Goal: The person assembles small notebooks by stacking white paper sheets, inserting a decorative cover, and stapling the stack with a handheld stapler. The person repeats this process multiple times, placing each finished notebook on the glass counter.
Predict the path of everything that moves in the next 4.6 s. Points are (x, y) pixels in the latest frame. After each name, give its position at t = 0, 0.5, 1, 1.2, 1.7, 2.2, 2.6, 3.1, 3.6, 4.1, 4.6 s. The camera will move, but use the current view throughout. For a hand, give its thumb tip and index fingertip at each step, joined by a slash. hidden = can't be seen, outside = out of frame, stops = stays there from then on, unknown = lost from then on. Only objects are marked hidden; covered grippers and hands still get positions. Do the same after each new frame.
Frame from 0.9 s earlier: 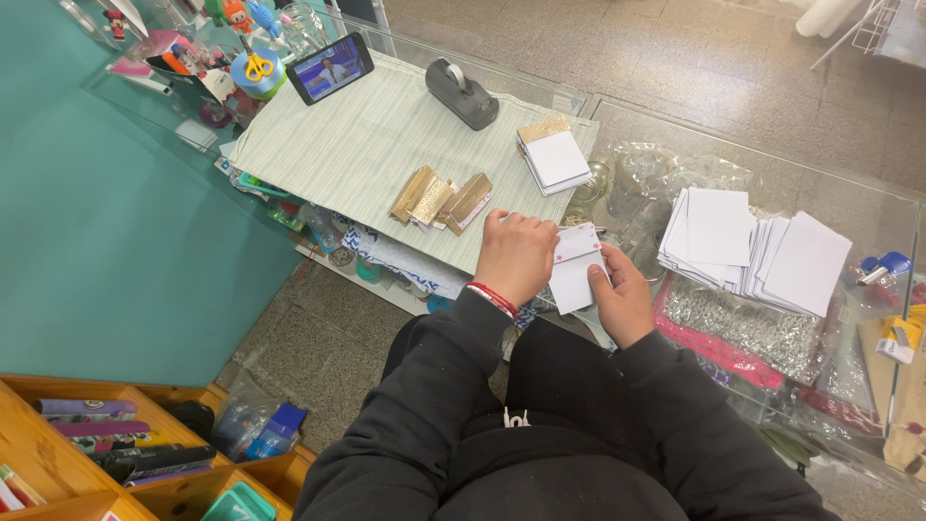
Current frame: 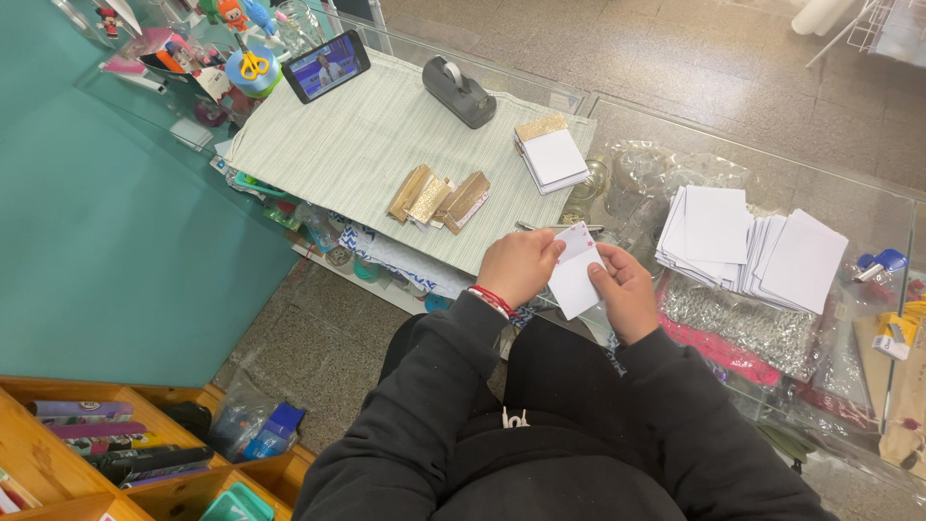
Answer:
small white notebook with pink-dotted cover strip: (576, 271) (575, 272) (574, 285) (587, 245) (594, 228) (519, 182) (498, 178) stops
left hand: (562, 242)/(546, 257) (559, 250)/(555, 241) (559, 265)/(554, 261) (560, 237)/(555, 239) (575, 261)/(571, 255) (523, 220)/(520, 213) (511, 213)/(507, 211) (513, 217)/(510, 216) stops
right hand: (593, 267)/(591, 243) (594, 266)/(592, 250) (589, 271)/(585, 257) (616, 257)/(627, 235) (601, 257)/(597, 257) (564, 264)/(575, 230) (533, 259)/(563, 228) (537, 255)/(560, 237) (538, 257)/(562, 248) (543, 256)/(566, 248) (541, 249)/(566, 245)

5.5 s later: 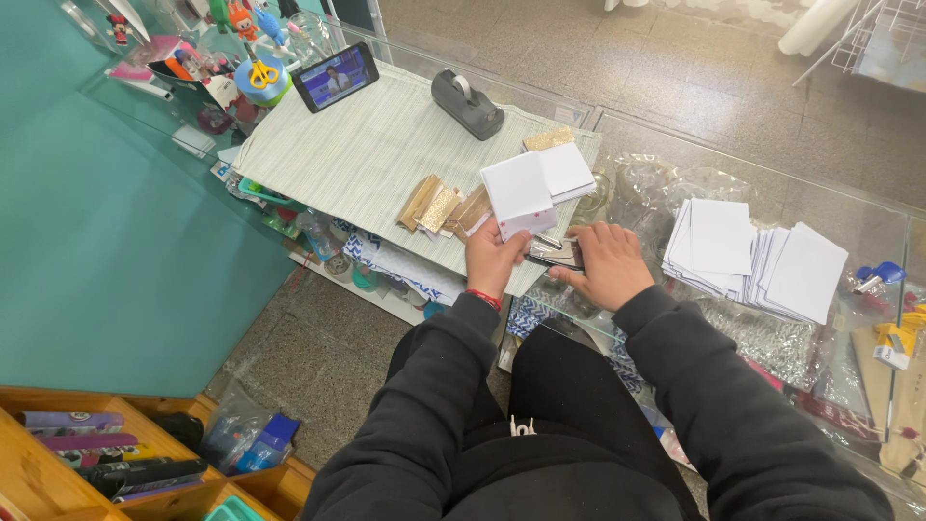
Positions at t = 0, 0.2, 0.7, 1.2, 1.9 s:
small white notebook with pink-dotted cover strip: (518, 195) (544, 213) (554, 236) (561, 175) (555, 157)
left hand: (528, 231)/(522, 224) (534, 247)/(531, 236) (523, 238)/(524, 238) (506, 218)/(486, 197) (518, 225)/(527, 227)
right hand: (551, 273)/(574, 236) (573, 215)/(581, 198) (586, 237)/(571, 202) (585, 186)/(591, 171) (568, 169)/(582, 166)

